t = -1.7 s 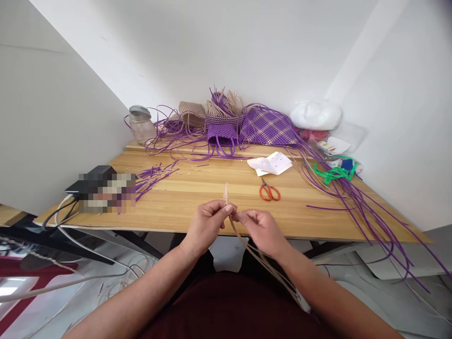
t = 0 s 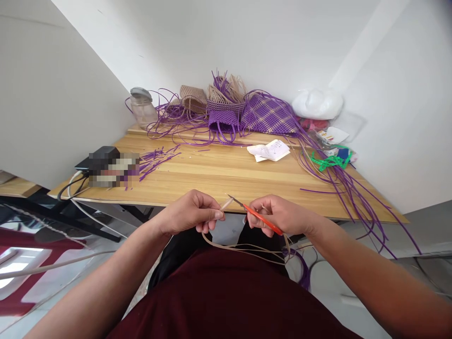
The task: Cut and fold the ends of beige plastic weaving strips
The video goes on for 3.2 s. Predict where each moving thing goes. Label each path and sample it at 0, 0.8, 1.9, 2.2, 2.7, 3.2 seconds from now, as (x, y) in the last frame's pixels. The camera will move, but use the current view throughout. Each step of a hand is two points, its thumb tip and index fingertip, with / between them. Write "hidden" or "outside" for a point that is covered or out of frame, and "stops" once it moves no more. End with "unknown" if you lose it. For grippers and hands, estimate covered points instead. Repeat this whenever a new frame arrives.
orange-handled scissors: (257, 216) (252, 221) (270, 182) (275, 166) (265, 169) (265, 169)
bundle of beige plastic weaving strips: (213, 218) (212, 220) (211, 207) (216, 202) (231, 198) (234, 206)
left hand: (225, 215)/(223, 222) (223, 217)/(222, 223) (220, 205)/(218, 210) (223, 203)/(222, 209) (231, 209)/(228, 217) (237, 217)/(235, 224)
right hand: (248, 224)/(255, 228) (247, 228)/(251, 228) (266, 182)/(273, 190) (272, 167)/(271, 169) (234, 181)/(223, 184) (236, 181)/(223, 186)

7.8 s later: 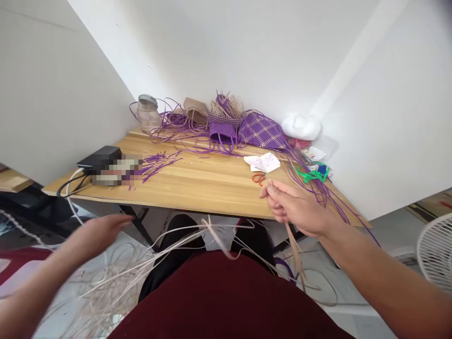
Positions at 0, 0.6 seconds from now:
bundle of beige plastic weaving strips: (280, 209) (266, 202)
left hand: (137, 223)/(137, 217) (266, 207)/(272, 219)
right hand: (264, 183)/(262, 196) (270, 161)/(260, 174)

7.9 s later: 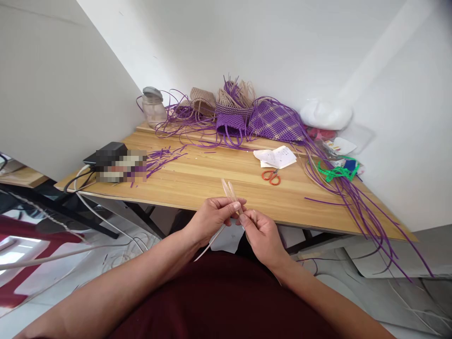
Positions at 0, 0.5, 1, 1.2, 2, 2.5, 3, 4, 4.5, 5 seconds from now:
orange-handled scissors: (272, 176) (272, 176) (272, 176) (270, 175) (269, 177) (283, 185) (270, 200) (266, 228) (264, 226) (271, 175)
bundle of beige plastic weaving strips: (236, 207) (235, 198) (230, 202) (229, 206) (218, 207) (226, 206) (226, 204) (235, 223) stops
left hand: (245, 206)/(248, 203) (242, 189)/(245, 191) (233, 185)/(235, 189) (230, 185)/(232, 190) (224, 193)/(225, 196) (232, 196)/(233, 200) (234, 203)/(236, 206) (243, 228)/(242, 234) (241, 229)/(239, 237) (240, 226)/(240, 233)
right hand: (242, 215)/(242, 228) (240, 206)/(240, 218) (252, 188)/(254, 184) (272, 177)/(271, 178) (266, 179)/(265, 182) (284, 188)/(291, 191) (268, 209)/(269, 207) (257, 239)/(270, 239) (254, 235)/(276, 232) (273, 181)/(271, 182)

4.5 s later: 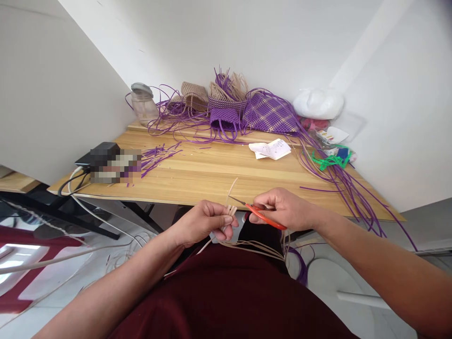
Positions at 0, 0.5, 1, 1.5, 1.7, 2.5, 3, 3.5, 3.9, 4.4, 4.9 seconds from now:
orange-handled scissors: (260, 214) (266, 167) (254, 174) stops
bundle of beige plastic weaving strips: (230, 215) (231, 214) (239, 209) (241, 216) (244, 217) (261, 218) (259, 220) (258, 220) (256, 221) (251, 224) (252, 227)
left hand: (239, 218)/(237, 226) (237, 215)/(238, 223) (239, 222)/(243, 229) (246, 232)/(249, 242) (249, 235)/(252, 245) (244, 186)/(250, 180) (253, 193)/(260, 187) (249, 194)/(261, 186) (253, 196)/(257, 196) (249, 191)/(249, 193) (250, 185)/(255, 187)
right hand: (251, 223)/(272, 219) (268, 172)/(267, 173) (233, 183)/(225, 192) (234, 183)/(223, 192) (238, 184)/(225, 193) (252, 193)/(248, 210) (248, 197)/(239, 215) (245, 199)/(236, 216) (242, 197)/(238, 220) (238, 203)/(237, 209) (239, 193)/(238, 212)

